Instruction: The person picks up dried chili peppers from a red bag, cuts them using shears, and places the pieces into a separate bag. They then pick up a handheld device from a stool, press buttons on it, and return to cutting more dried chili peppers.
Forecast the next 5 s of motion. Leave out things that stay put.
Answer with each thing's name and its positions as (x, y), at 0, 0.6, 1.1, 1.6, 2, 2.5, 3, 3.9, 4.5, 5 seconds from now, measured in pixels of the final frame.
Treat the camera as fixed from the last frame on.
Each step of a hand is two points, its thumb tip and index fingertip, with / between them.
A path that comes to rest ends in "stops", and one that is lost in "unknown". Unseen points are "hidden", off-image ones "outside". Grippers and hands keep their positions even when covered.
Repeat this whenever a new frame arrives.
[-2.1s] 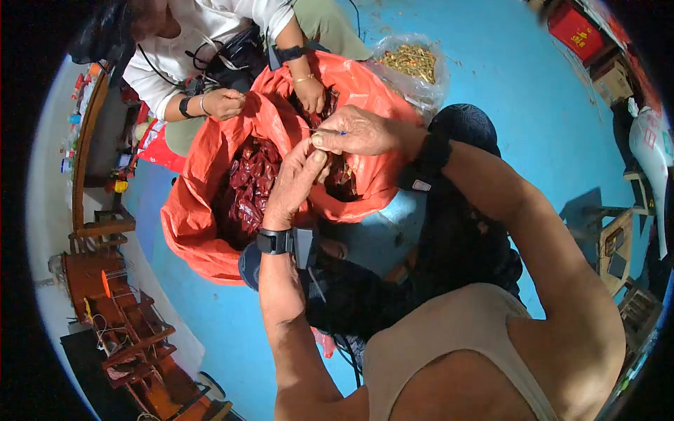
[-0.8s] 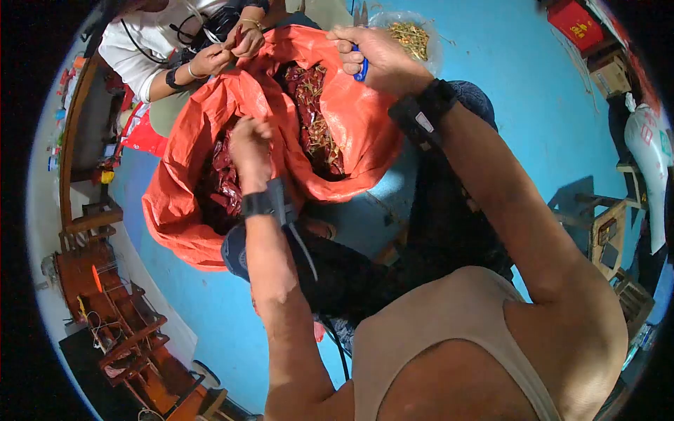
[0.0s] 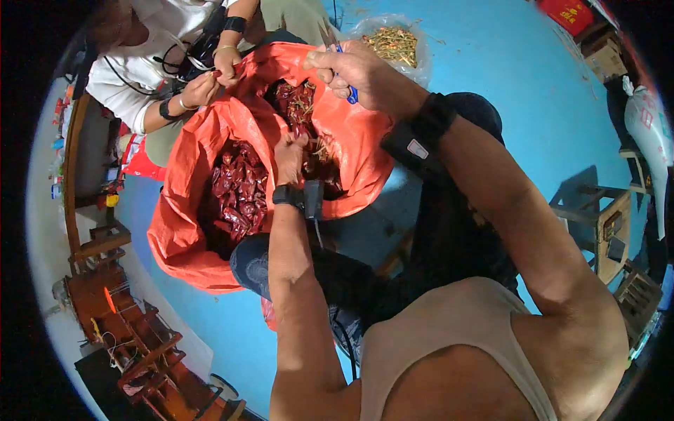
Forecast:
blue-handled shears: (341, 61) (283, 102) (279, 124) (287, 125) (317, 97) (335, 71) (337, 74) (340, 56) (291, 115) (301, 121)
dried red chili pepper: (296, 134) (271, 135) (258, 136) (275, 141) (277, 128) hidden hidden hidden hidden hidden
dried red chili pepper: hidden hidden hidden hidden hidden hidden hidden (307, 153) (273, 121) (288, 132)
left hand: (304, 135)/(301, 142) (254, 128)/(257, 128) (243, 134)/(243, 142) (274, 147)/(282, 133) (273, 130)/(281, 130) (222, 173)/(212, 165) (326, 176)/(327, 169) (308, 154)/(303, 152) (269, 128)/(265, 120) (284, 132)/(282, 125)
right hand: (311, 58)/(306, 70) (275, 117)/(288, 116) (266, 139)/(288, 145) (278, 144)/(298, 152) (291, 75)/(300, 85) (308, 55)/(309, 68) (308, 67)/(318, 86) (314, 63)/(322, 79) (281, 133)/(302, 136) (297, 141)/(315, 139)

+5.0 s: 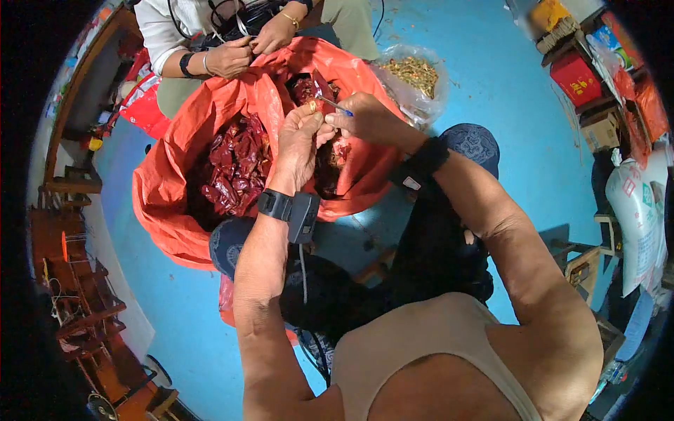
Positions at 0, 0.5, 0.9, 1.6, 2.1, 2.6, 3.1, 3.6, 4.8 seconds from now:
blue-handled shears: (339, 107) (353, 96) (344, 111) (345, 127) (354, 96) (405, 61) (395, 74) (416, 56) (396, 70)
dried red chili pepper: (321, 114) (321, 127) (336, 134) (330, 150) (313, 106) hidden hidden hidden hidden
left hand: (317, 114)/(315, 107) (327, 124)/(327, 123) (340, 135)/(334, 114) (336, 152)/(333, 152) (317, 109)/(316, 107) (234, 155)/(223, 150) (324, 154)/(319, 143) (329, 119)/(318, 106) (310, 109)/(324, 112)
right hand: (330, 124)/(344, 128) (345, 112)/(353, 110) (344, 126)/(350, 117) (330, 143)/(346, 141) (333, 80)/(345, 98) (399, 34)/(394, 39) (371, 64)/(376, 70) (397, 59)/(395, 72) (372, 69)/(378, 84)

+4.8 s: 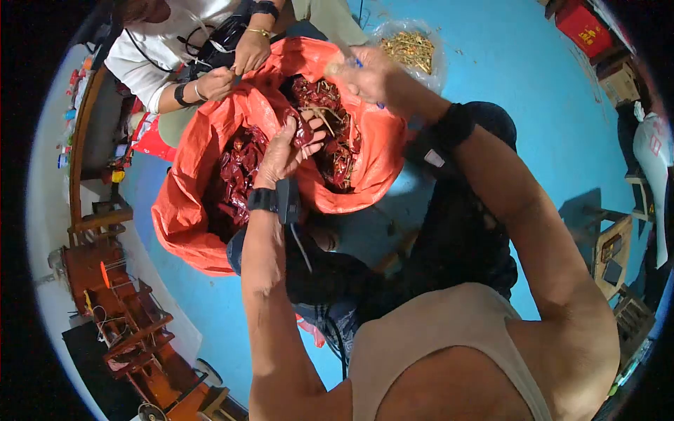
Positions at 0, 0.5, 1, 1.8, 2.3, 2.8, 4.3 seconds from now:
blue-handled shears: (356, 63) (297, 118) (309, 104) (293, 105) (302, 110) (334, 57) (394, 65)
dried red chili pepper: (300, 128) (264, 123) (281, 114) (265, 135) (271, 141) (228, 138) hidden
left hand: (292, 118)/(311, 116) (239, 120)/(260, 94) (276, 131)/(251, 106) (272, 133)/(277, 136) (266, 134)/(284, 149) (235, 136)/(242, 122) (347, 159)/(338, 155)
right hand: (330, 71)/(341, 83) (282, 135)/(297, 134) (296, 121)/(312, 124) (274, 126)/(302, 132) (280, 126)/(302, 136) (308, 62)/(314, 76) (358, 28)/(367, 43)

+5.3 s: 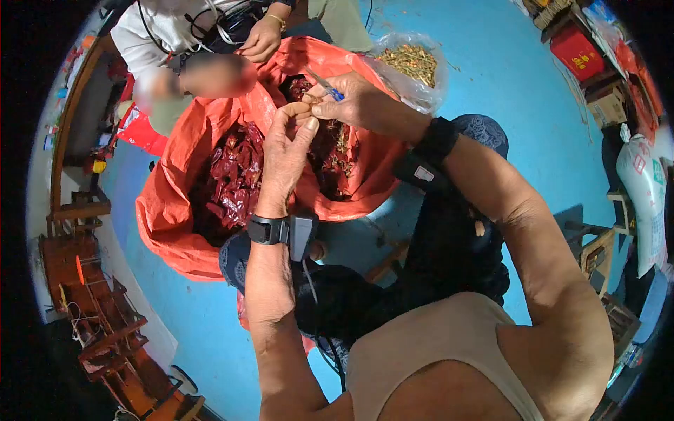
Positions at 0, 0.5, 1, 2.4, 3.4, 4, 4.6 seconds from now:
blue-handled shears: (330, 89) (332, 105) (345, 111) (383, 90) (315, 106) (324, 115) (370, 67)
dried red chili pepper: (305, 112) (307, 130) (312, 116) hidden hidden hidden hidden
dried red chili pepper: hidden hidden hidden (331, 163) (283, 117) (305, 124) (318, 127)
left hand: (313, 117)/(310, 110) (321, 131)/(322, 123) (319, 123)/(324, 127) (325, 164)/(327, 158) (266, 118)/(274, 112) (311, 131)/(309, 113) (320, 123)/(330, 117)
right hand: (315, 113)/(310, 108) (315, 122)/(333, 118) (317, 108)/(342, 127) (344, 65)/(355, 78) (293, 134)/(311, 117) (313, 121)/(328, 119) (361, 32)/(356, 40)

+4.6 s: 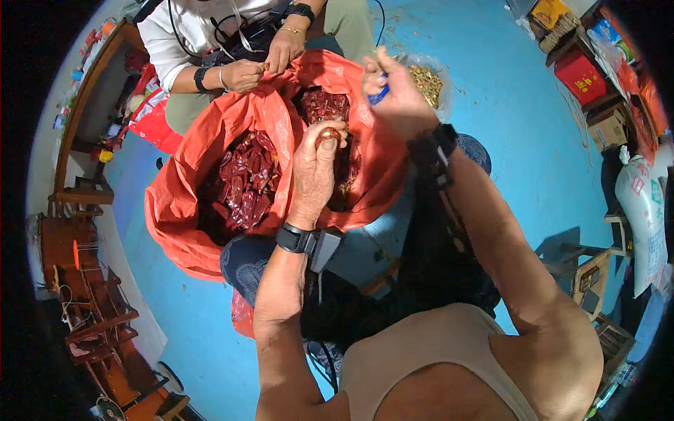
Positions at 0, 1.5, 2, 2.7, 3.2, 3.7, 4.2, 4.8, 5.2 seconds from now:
blue-handled shears: (379, 86) (332, 133) (336, 140) (321, 139) (335, 148) (338, 148) (326, 147) (320, 136) (323, 137)
dried red chili pepper: (329, 137) (297, 135) (304, 143) (291, 137) (301, 150) (304, 154) (296, 146) (279, 132) (283, 132)
left hand: (331, 133)/(340, 129) (293, 132)/(298, 129) (302, 142)/(304, 144) (294, 136)/(299, 136) (303, 146)/(304, 151) (304, 151)/(305, 155) (300, 146)/(301, 148) (276, 133)/(282, 128) (279, 134)/(280, 127)
right hand: (373, 53)/(368, 60) (333, 146)/(335, 128) (341, 153)/(344, 137) (319, 151)/(332, 145) (339, 163)/(339, 148) (339, 164)/(340, 154) (326, 160)/(330, 145) (319, 140)/(321, 144) (320, 151)/(328, 143)

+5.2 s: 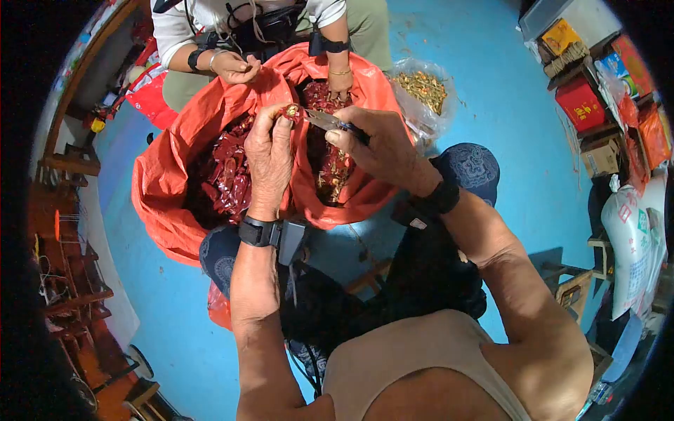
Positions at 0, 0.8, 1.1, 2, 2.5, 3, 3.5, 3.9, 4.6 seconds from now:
dried red chili pepper: (293, 114) (306, 132) (301, 134) (300, 124) (297, 122) (300, 122) stops
left hand: (289, 115)/(291, 108) (302, 132)/(307, 122) (302, 130)/(310, 127) (299, 124)/(305, 117) (297, 123)/(303, 119) (303, 128)/(302, 120) (304, 132)/(302, 128) (305, 133)/(302, 126) (304, 127)/(303, 120)
right hand: (332, 137)/(339, 131) (332, 145)/(346, 133) (325, 142)/(335, 132) (334, 141)/(340, 136) (328, 150)/(338, 137) (331, 146)/(342, 142) stops

